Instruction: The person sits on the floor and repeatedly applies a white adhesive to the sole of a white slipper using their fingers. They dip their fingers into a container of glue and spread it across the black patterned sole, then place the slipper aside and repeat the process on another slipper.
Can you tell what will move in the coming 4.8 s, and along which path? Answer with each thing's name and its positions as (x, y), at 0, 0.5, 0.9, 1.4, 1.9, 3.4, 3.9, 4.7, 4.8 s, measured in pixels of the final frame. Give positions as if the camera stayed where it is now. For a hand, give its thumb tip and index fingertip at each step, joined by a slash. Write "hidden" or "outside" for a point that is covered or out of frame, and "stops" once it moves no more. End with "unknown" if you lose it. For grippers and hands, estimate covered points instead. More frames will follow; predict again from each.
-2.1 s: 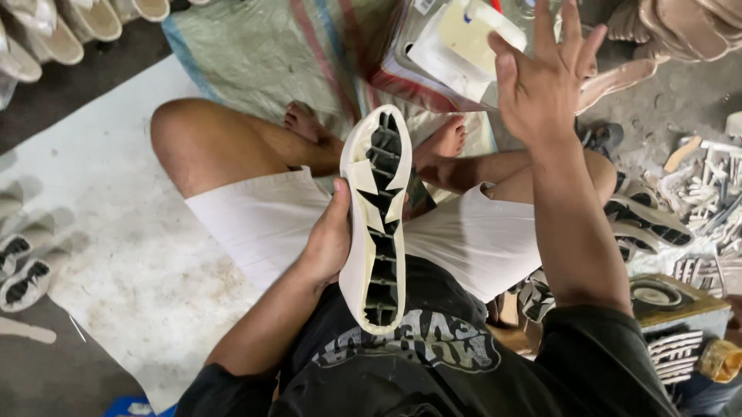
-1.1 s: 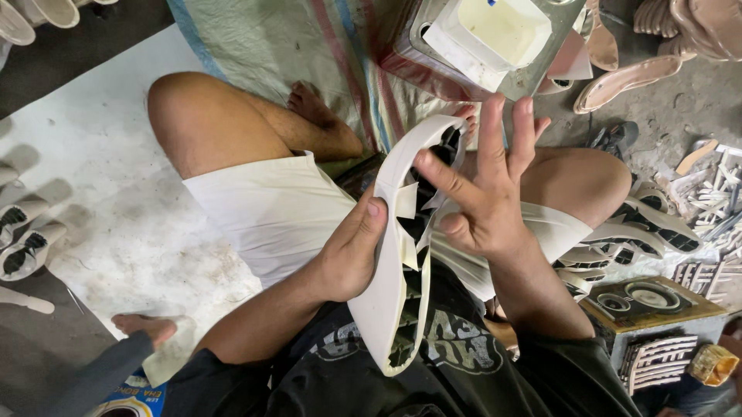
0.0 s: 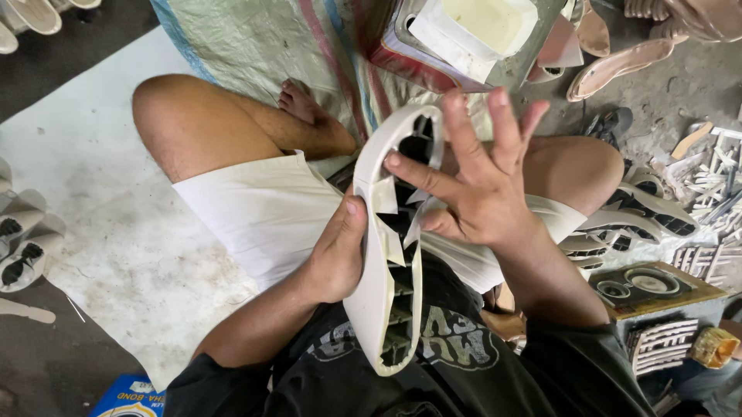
white wedge slipper sole with black ribbed underside: (391, 235) (384, 232) (371, 175) (388, 192) (401, 217) (372, 151) (384, 140) (381, 145) (380, 145)
left hand: (350, 196)/(389, 171) (342, 193)/(390, 178) (339, 163)/(389, 167) (354, 186)/(378, 155) (374, 214)/(397, 176) (343, 159)/(383, 152) (359, 172)/(367, 126) (359, 177)/(360, 124) (357, 176)/(358, 122)
right hand: (427, 233)/(402, 160) (424, 209)/(409, 143) (513, 41)/(498, 37) (495, 171)/(445, 144) (435, 248)/(393, 175) (529, 37)/(515, 37) (474, 235)/(422, 182) (427, 288)/(391, 227) (428, 295)/(392, 232)

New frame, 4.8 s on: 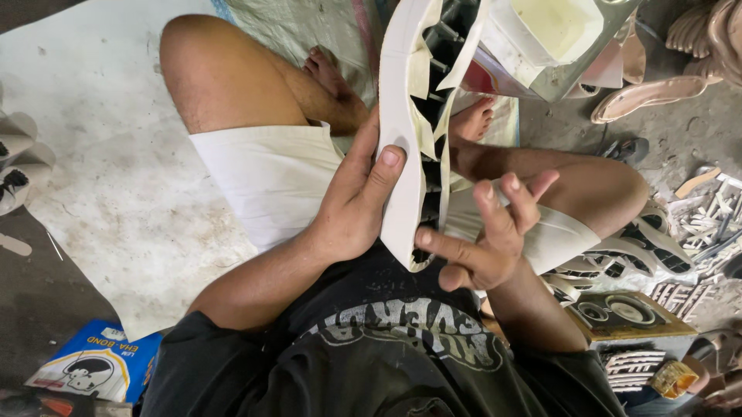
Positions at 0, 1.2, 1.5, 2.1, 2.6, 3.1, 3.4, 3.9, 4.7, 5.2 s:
white wedge slipper sole with black ribbed underside: (422, 123) (407, 115) (420, 123) (427, 127) (381, 112) (351, 109) (361, 118) (414, 185) (412, 205) (387, 163)
left hand: (396, 151)/(398, 94) (369, 131)/(379, 92) (388, 142)/(389, 97) (391, 146)/(393, 107) (376, 137)/(349, 91) (358, 158)/(330, 82) (307, 77)/(330, 38) (367, 164)/(401, 84) (368, 158)/(411, 106) (344, 98)/(392, 97)
right hand: (448, 285)/(416, 216) (616, 153)/(619, 110) (479, 270)/(418, 197) (458, 292)/(410, 218) (565, 155)/(516, 112) (566, 55)/(552, 47) (587, 162)/(547, 103) (439, 232)/(438, 124) (440, 233)/(415, 145) (521, 121)/(500, 74)

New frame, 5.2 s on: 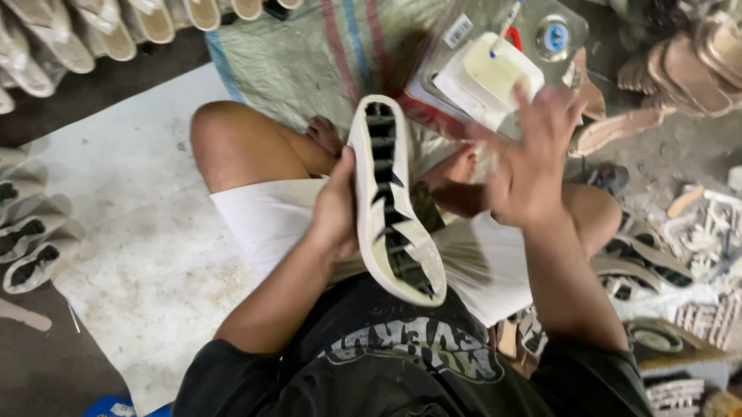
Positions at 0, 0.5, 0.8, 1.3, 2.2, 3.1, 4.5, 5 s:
white wedge slipper sole with black ribbed underside: (388, 203) (379, 202) (400, 219) (412, 226) (418, 208) (416, 193) (389, 179) (396, 157)
left hand: (349, 154)/(389, 152) (356, 184)/(390, 191) (371, 191)/(404, 195) (389, 203)/(409, 176) (391, 193)/(391, 165) (379, 189)/(396, 156) (348, 181)/(383, 170) (334, 160)/(389, 156)
right hand: (492, 160)/(471, 128) (523, 108)/(514, 108) (487, 191)/(458, 165) (441, 250)/(413, 199) (465, 269)/(428, 222) (462, 244)/(421, 204) (542, 142)/(521, 121) (540, 133)/(532, 136)

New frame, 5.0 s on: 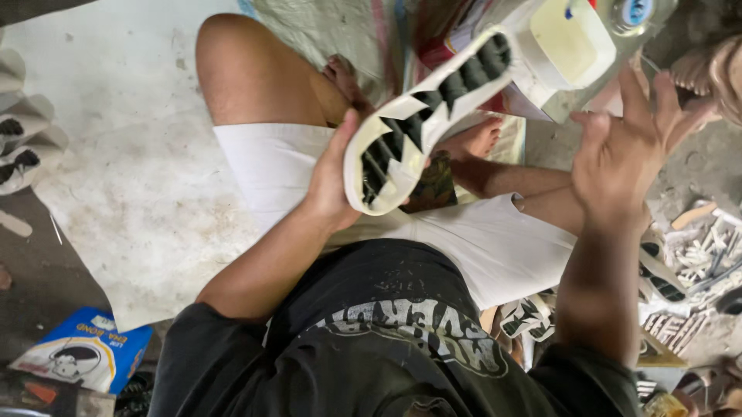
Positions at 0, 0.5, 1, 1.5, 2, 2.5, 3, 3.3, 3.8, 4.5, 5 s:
white wedge slipper sole with black ribbed underside: (423, 118) (461, 131) (463, 132) (458, 125) (421, 109) (429, 107) (407, 97) (425, 113) (465, 136) (466, 174) (304, 24)
left hand: (350, 110)/(413, 116) (399, 128)/(440, 109) (400, 127)/(445, 114) (374, 118)/(439, 130) (346, 128)/(386, 83) (355, 149)/(383, 92) (338, 124)/(380, 78) (352, 129)/(396, 91) (395, 157)/(412, 102) (370, 110)/(433, 151) (371, 178)/(312, 94)
right hand: (596, 116)/(575, 116) (452, 258)/(415, 177) (451, 281)/(410, 196) (543, 289)/(443, 222) (522, 312)/(414, 253) (431, 265)/(409, 172) (582, 172)/(525, 124) (578, 59)/(566, 52) (569, 143)/(540, 85) (557, 208)/(688, 64) (406, 210)/(499, 77)

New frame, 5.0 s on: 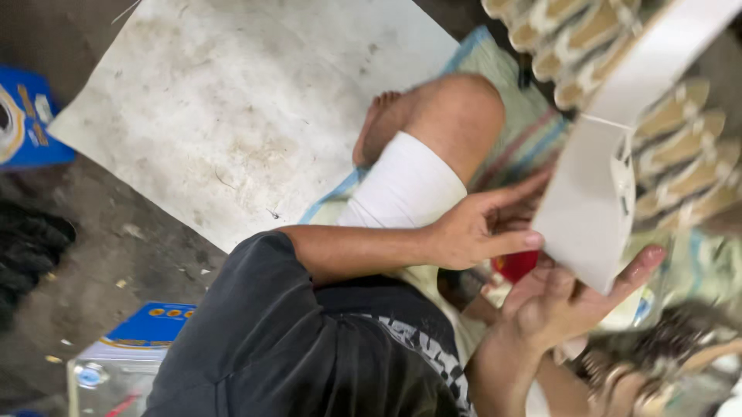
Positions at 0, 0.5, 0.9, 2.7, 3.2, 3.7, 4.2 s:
white wedge slipper sole with black ribbed underside: (609, 145) (147, 55) (135, 71) hidden (165, 35) hidden hidden
left hand: (532, 240)/(545, 167) (172, 91)/(176, 74) (138, 89)/(130, 76) unknown
right hand: (566, 279)/(652, 258) (572, 161)/(609, 149) (532, 139)/(585, 113) (490, 144)/(511, 124) (544, 205)/(576, 188) (663, 335)/(712, 350) (582, 353)/(597, 385)

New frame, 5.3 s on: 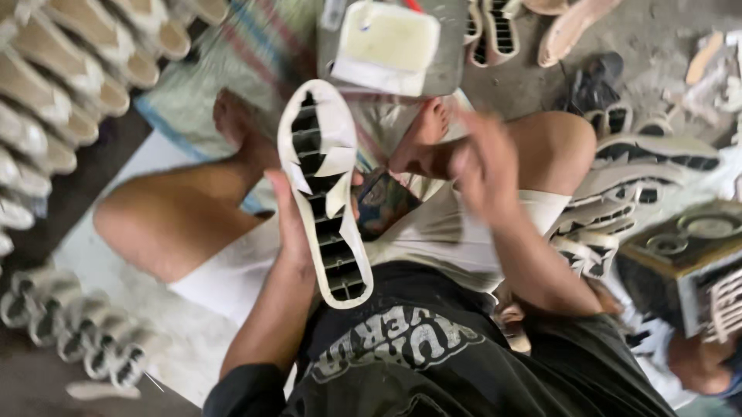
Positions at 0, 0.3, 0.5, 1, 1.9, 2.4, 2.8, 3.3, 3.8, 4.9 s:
white wedge slipper sole with black ribbed underside: (325, 195) (328, 212) (318, 216) (330, 224) (340, 228) (335, 229) (335, 214) (302, 188) (307, 180) (301, 176)
left hand: (266, 171)/(347, 162) (263, 192)/(342, 176) (252, 199)/(332, 183) (270, 204)/(344, 191) (295, 207)/(339, 176) (287, 208)/(329, 168) (278, 193)/(326, 174) (267, 195)/(305, 178) (275, 198)/(293, 161) (270, 190)/(286, 160)
right hand: (451, 158)/(442, 116) (422, 25)/(415, 25) (427, 35)/(420, 39) (406, 156)/(361, 120) (372, 247)/(327, 204) (387, 264)/(338, 224) (410, 217)/(367, 207) (404, 41)/(403, 31) (369, 248)/(320, 212) (395, 283)/(349, 244)

